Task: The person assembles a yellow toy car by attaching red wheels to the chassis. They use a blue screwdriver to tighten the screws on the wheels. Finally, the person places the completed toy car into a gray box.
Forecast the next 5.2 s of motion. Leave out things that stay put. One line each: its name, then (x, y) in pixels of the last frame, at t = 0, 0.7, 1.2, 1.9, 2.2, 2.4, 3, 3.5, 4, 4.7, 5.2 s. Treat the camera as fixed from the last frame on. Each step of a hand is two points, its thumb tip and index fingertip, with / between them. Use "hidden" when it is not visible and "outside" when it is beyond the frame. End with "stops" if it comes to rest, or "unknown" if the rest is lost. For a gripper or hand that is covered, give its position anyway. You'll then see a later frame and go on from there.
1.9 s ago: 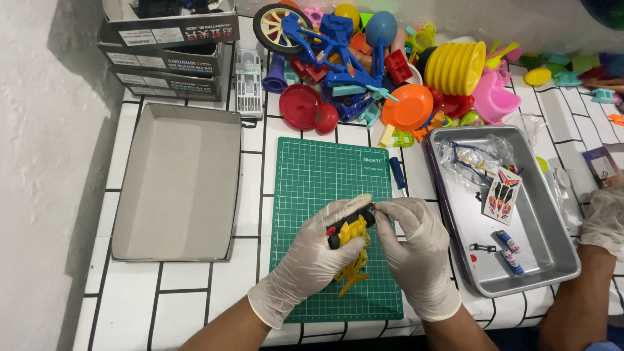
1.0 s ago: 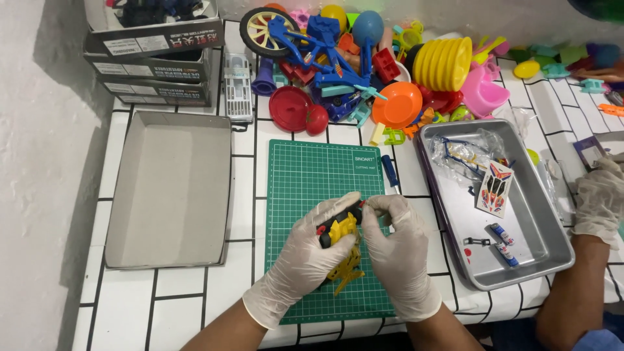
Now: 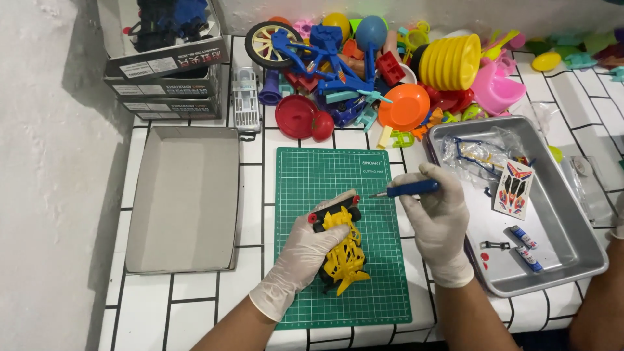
blue screwdriver: (408, 189) (393, 210) (390, 210) (388, 214) (387, 214) (387, 213) (399, 210) (407, 197) (411, 205) stops
left hand: (357, 234)/(356, 197) (351, 224)/(353, 193) (349, 225)/(352, 195) (346, 228)/(348, 190) (348, 228)/(349, 191) (350, 229)/(349, 191) (350, 228)/(351, 192) (359, 219)/(349, 204) (355, 217)/(348, 203) (348, 221)/(348, 206) (349, 221)/(350, 204)
right hand: (403, 196)/(424, 165) (389, 214)/(400, 200) (388, 214)/(395, 198) (388, 224)/(385, 204) (385, 226)/(387, 205) (387, 225)/(391, 202) (394, 216)/(398, 206) (408, 211)/(411, 193) (500, 263)/(486, 252) (480, 253)/(486, 253) (472, 246)/(475, 237)

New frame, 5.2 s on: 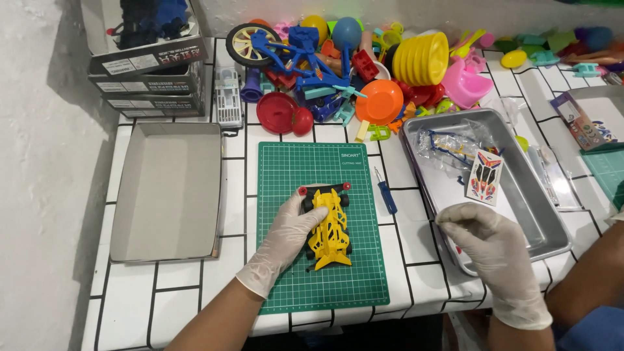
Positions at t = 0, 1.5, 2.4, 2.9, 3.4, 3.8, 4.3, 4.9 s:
yellow toy car: (329, 227) (326, 241) (324, 240) (325, 240) (322, 240) (322, 239) (323, 240) (327, 231)
left hand: (326, 208)/(328, 193) (329, 215)/(323, 178) (330, 218)/(322, 178) (332, 219)/(323, 179) (327, 214)/(319, 175) (327, 214)/(319, 173) (328, 220)/(318, 174) (337, 218)/(327, 185)
right hand: (443, 229)/(445, 220) (312, 202)/(311, 199) (313, 202)/(312, 199) (316, 204)/(316, 202) (318, 205)/(316, 200) (318, 205)/(318, 199) (317, 205)/(317, 202) (378, 194)/(393, 194)

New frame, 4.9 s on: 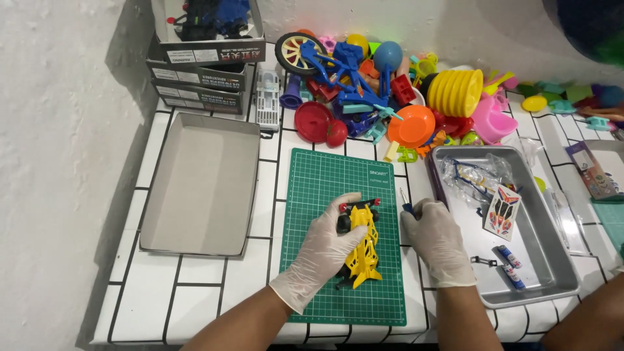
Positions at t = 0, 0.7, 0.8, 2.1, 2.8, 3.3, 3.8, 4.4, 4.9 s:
yellow toy car: (360, 245) (363, 247) (363, 247) (362, 247) (362, 247) (362, 244) (359, 234) stops
blue screwdriver: (408, 207) (385, 231) (385, 228) (382, 227) (384, 226) (423, 216) (412, 211) stops
small red wheel: hidden hidden hidden hidden hidden hidden (471, 267) (471, 267) (438, 268)
left hand: (372, 233)/(363, 199) (373, 228)/(367, 197) (372, 227)/(367, 197) (369, 228)/(364, 196) (367, 230)/(365, 198) (367, 225)/(363, 198) (368, 219)/(355, 199) (364, 216)/(353, 198) (363, 221)/(350, 200)
right hand: (402, 213)/(415, 215) (383, 237)/(387, 220) (385, 234)/(387, 218) (383, 236)/(384, 218) (381, 233)/(388, 224) (429, 222)/(424, 216) (409, 222)/(417, 210) (486, 273)/(476, 262) (477, 264)/(471, 261)

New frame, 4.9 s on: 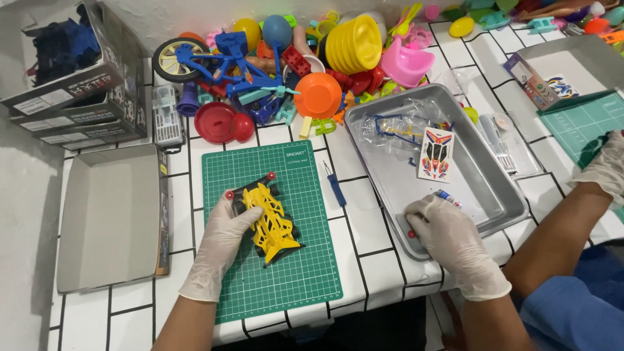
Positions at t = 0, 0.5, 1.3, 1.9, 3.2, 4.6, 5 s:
yellow toy car: (268, 221) (267, 221) (264, 220) (263, 220) (263, 218) (256, 211) (256, 211)
small red wheel: (363, 234) (315, 247) (300, 248) (301, 247) (299, 245) (294, 225) (294, 226)
small red wheel: (411, 234) (411, 234) (411, 234) (411, 234) hidden (284, 256) (271, 255)
left hand: (267, 209)/(257, 191) (259, 207)/(252, 194) (256, 205)/(252, 192) (255, 205)/(251, 192) (253, 203)/(251, 191) (244, 196)/(238, 190) (245, 196)/(238, 191)
right hand: (408, 219)/(404, 217) (317, 249)/(310, 243) (304, 252)/(295, 242) (304, 251)/(296, 241) (413, 237)/(422, 237) (283, 264)/(282, 251) (272, 262)/(269, 252)

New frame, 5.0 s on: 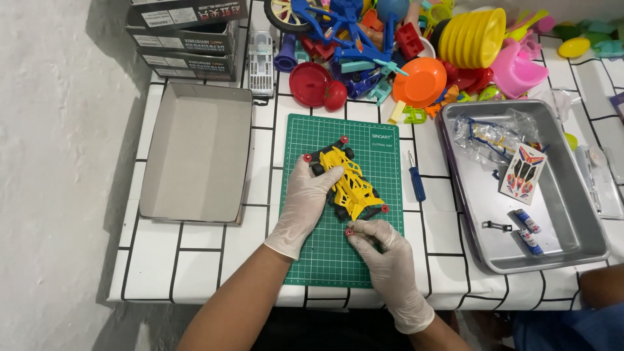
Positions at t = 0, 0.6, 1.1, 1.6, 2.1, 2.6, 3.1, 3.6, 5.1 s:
yellow toy car: (347, 184) (348, 185) (347, 184) (347, 185) (342, 194) (288, 191) (221, 142) (217, 136) (203, 155)
small red wheel: (385, 209) (385, 210) (384, 208) (383, 210) (376, 232) (321, 232) (253, 186) (243, 176) (223, 196)
small red wheel: (349, 231) (347, 231) (346, 229) (351, 229) (334, 249) (257, 259) (173, 207) hidden hidden
left hand: (343, 167)/(331, 160) (342, 167)/(331, 160) (343, 166)/(332, 158) (343, 167)/(333, 159) (342, 174)/(334, 160) (302, 168)/(279, 156) (223, 137)/(205, 127) (219, 128)/(201, 118) (187, 152)/(172, 135)
right hand: (350, 239)/(349, 228) (347, 238)/(349, 225) (370, 244)/(388, 211) (392, 234)/(404, 212) (383, 212)/(383, 186) (291, 195)/(304, 168) (217, 142)/(238, 134) (222, 146)/(227, 131) (268, 191)/(263, 171)

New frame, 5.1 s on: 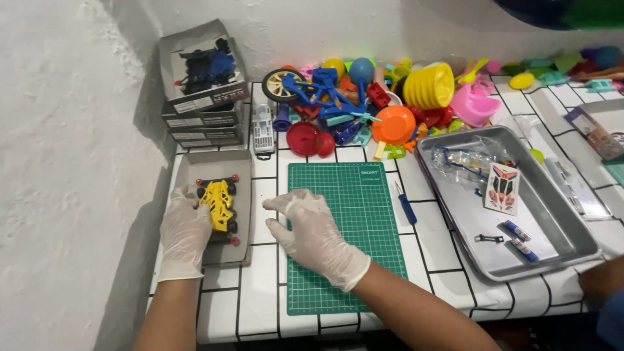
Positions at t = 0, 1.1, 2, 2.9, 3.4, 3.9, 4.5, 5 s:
sticker sheet: (502, 188) (499, 187) (413, 167) (252, 198) (251, 198) (249, 202) (240, 204) (243, 203)
open gray cardboard box: (213, 208) (212, 209) (227, 209) (227, 211) (225, 211) (223, 213) stops
left hand: (203, 204)/(191, 192) (183, 229)/(171, 219) (203, 238)/(192, 225) (209, 221)/(199, 212) (216, 225)/(203, 220) (236, 244)/(201, 220) (231, 246)/(196, 221) (236, 241)/(192, 216)
right hand: (271, 224)/(265, 209) (485, 194)/(515, 198) (432, 167)/(431, 171) (261, 193)/(261, 184) (264, 193)/(266, 190) (261, 196)/(263, 192) (248, 202)/(252, 199) (257, 195)/(262, 189)

